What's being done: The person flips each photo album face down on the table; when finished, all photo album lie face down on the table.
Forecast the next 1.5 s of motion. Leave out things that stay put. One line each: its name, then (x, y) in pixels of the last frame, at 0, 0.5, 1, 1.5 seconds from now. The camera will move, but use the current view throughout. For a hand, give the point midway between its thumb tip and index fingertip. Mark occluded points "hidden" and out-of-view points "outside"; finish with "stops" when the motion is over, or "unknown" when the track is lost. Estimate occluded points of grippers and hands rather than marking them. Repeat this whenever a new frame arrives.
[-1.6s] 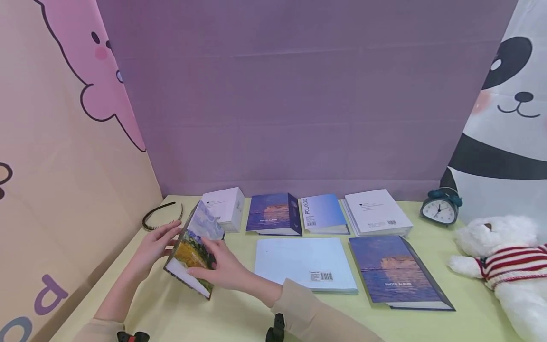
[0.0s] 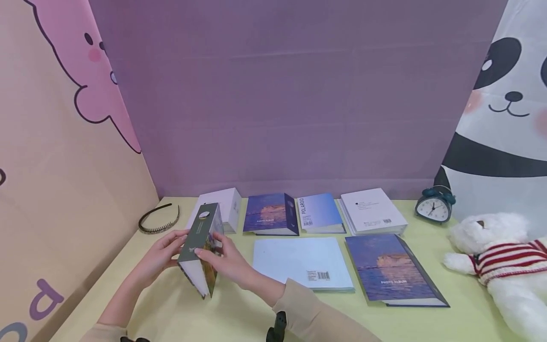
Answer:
green landscape-cover photo album: (201, 248) (209, 247) (211, 259) (208, 263)
left hand: (204, 233) (213, 240) (219, 249) (218, 254)
right hand: (218, 238) (231, 230) (240, 239) (240, 251)

